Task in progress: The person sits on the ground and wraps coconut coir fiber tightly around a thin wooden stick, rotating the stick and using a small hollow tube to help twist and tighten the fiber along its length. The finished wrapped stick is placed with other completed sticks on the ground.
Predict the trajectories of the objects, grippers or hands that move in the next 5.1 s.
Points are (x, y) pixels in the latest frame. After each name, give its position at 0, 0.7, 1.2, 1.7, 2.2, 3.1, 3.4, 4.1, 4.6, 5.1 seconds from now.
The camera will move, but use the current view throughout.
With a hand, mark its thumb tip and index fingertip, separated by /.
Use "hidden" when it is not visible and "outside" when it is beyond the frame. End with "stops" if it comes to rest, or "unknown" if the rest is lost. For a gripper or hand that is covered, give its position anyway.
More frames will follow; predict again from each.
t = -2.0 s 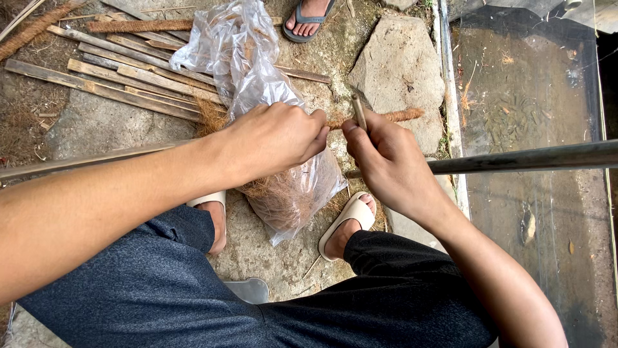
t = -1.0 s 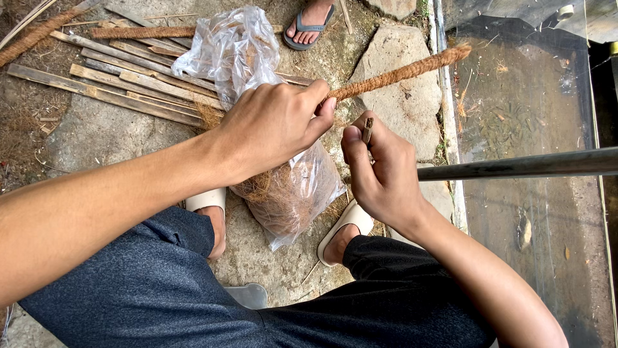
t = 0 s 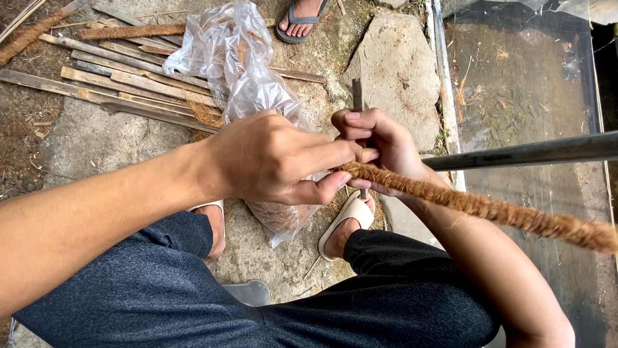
long stick partly wrapped in coir: (351, 169) (333, 192) (323, 117) (319, 85) (310, 54) (334, 194) (327, 156) (321, 107) (329, 122) (337, 205)
short bamboo tube tool: (359, 106) (344, 130) (344, 124) (335, 144) (371, 118) (369, 111) (358, 144) (324, 211) (406, 128) (351, 132)
left hand: (341, 171)/(351, 163) (317, 197)/(301, 189) (317, 128)/(296, 134) (311, 95)/(297, 107) (301, 67)/(293, 74) (319, 193)/(303, 189) (318, 163)/(299, 160) (313, 114)/(305, 133) (315, 127)/(315, 148) (312, 203)/(301, 204)
right hand: (349, 110)/(362, 131) (334, 137)/(349, 164) (330, 137)/(341, 161) (319, 148)/(343, 160) (349, 132)/(368, 152) (352, 122)/(375, 144) (337, 147)/(356, 174) (314, 179)/(337, 181) (375, 133)/(387, 164) (341, 150)/(364, 171)

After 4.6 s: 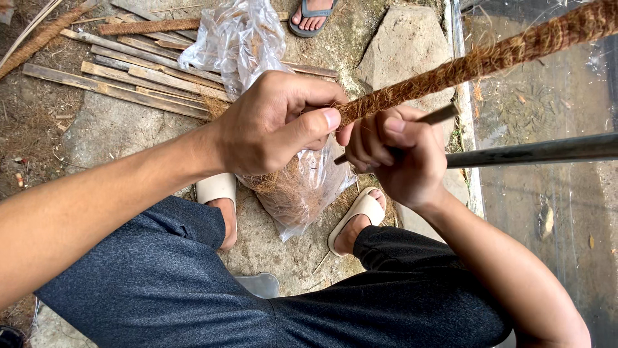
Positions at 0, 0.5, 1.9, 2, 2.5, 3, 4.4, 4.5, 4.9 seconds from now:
long stick partly wrapped in coir: (346, 113) (351, 198) (351, 109) (350, 104) (339, 91) (353, 148) (347, 219) (343, 210) (316, 128)
short bamboo tube tool: (425, 121) (367, 125) (335, 197) (335, 198) (369, 162) (380, 110) (366, 128) (362, 130) (378, 117)
left hand: (332, 118)/(331, 140) (326, 196)/(314, 197) (341, 123)/(323, 130) (347, 114)/(337, 126) (326, 98)/(336, 99) (333, 154)/(332, 162) (327, 215)/(331, 205) (325, 205)/(328, 196) (304, 130)/(299, 112)
right hand: (393, 125)/(404, 158) (356, 144)/(379, 165) (337, 196)/(348, 181) (337, 188)/(350, 180) (339, 147)/(348, 165) (365, 118)/(379, 148) (344, 136)/(366, 165) (341, 139)/(363, 167) (360, 123)/(373, 149)

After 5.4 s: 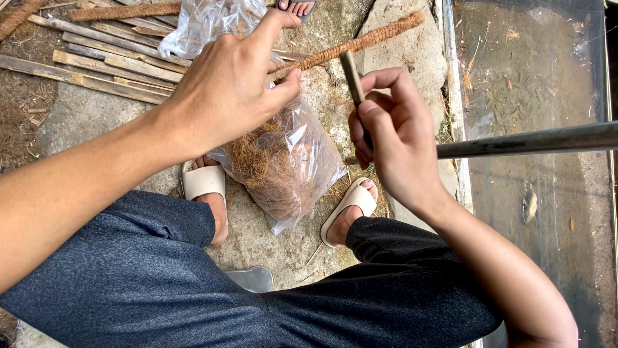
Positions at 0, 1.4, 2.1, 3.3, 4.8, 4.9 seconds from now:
long stick partly wrapped in coir: (301, 66) (292, 51) (293, 58) (319, 127) stops
short bamboo tube tool: (355, 89) (354, 101) (322, 103) (325, 104) (356, 106) (352, 100)
left hand: (293, 72)/(289, 22) (292, 61)/outside (294, 65)/outside (318, 138)/(357, 58) (318, 131)/(348, 48) (317, 135)/(346, 50)
right hand: (369, 103)/(361, 96) (357, 110)/(347, 99) (335, 117)/(325, 120) (328, 117)/(320, 111) (375, 84)/(359, 80) (376, 75)/(354, 74)

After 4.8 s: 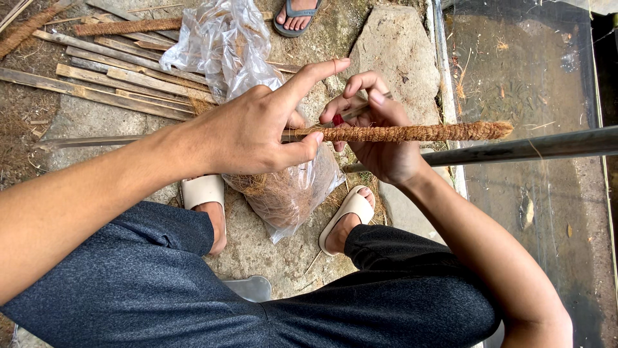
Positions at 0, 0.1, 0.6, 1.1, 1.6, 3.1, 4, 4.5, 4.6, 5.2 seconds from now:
long stick partly wrapped in coir: (315, 133) (315, 135) (314, 137) (311, 140) (312, 133) (317, 131) (302, 61) (312, 73) (309, 66) (309, 79)
short bamboo tube tool: (350, 114) (346, 108) (347, 105) (360, 96) (385, 103) (456, 79) (343, 144) (350, 180) (355, 179) (364, 230)
left hand: (312, 139)/(339, 59) (311, 143)/(337, 61) (312, 148)/(343, 71) (313, 148)/(340, 87) (313, 142)/(338, 84) (309, 139)/(300, 135) (292, 71)/(295, 54) (302, 89)/(308, 67) (311, 76)/(315, 52) (302, 93)/(308, 74)
right hand: (367, 92)/(352, 90) (368, 84)/(347, 83) (389, 72)/(356, 61) (409, 61)/(386, 53) (443, 52)/(415, 53) (488, 48)/(464, 38) (319, 138)/(326, 149) (327, 163)/(347, 180) (332, 163)/(353, 184) (331, 200)/(357, 222)

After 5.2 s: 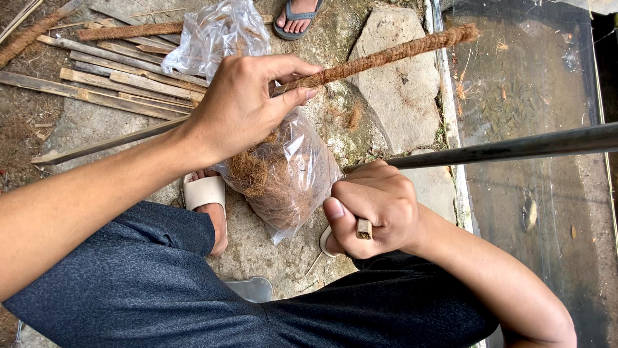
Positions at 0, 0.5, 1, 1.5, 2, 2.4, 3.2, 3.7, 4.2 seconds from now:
long stick partly wrapped in coir: (309, 82) (311, 71) (312, 71) (308, 82) (311, 120) (311, 117) (315, 120) (264, 160) (272, 99)
short bamboo tube tool: (363, 228) (374, 203) (358, 230) (355, 247) (335, 290) (333, 301) (308, 289) (361, 115) (339, 65)
left hand: (302, 96)/(308, 77) (305, 76)/(321, 87) (305, 80)/(309, 69) (300, 95)/(307, 76) (299, 136)/(301, 117) (313, 136)/(331, 108) (316, 133)/(321, 121) (269, 171)/(261, 165) (293, 114)/(288, 105)
right hand: (330, 198)/(356, 220) (337, 182)/(357, 206) (324, 199)/(352, 224) (319, 217)/(349, 240) (304, 261)/(339, 272) (304, 268)/(337, 272) (288, 273)/(320, 274) (347, 115)/(355, 119) (316, 55)/(336, 68)

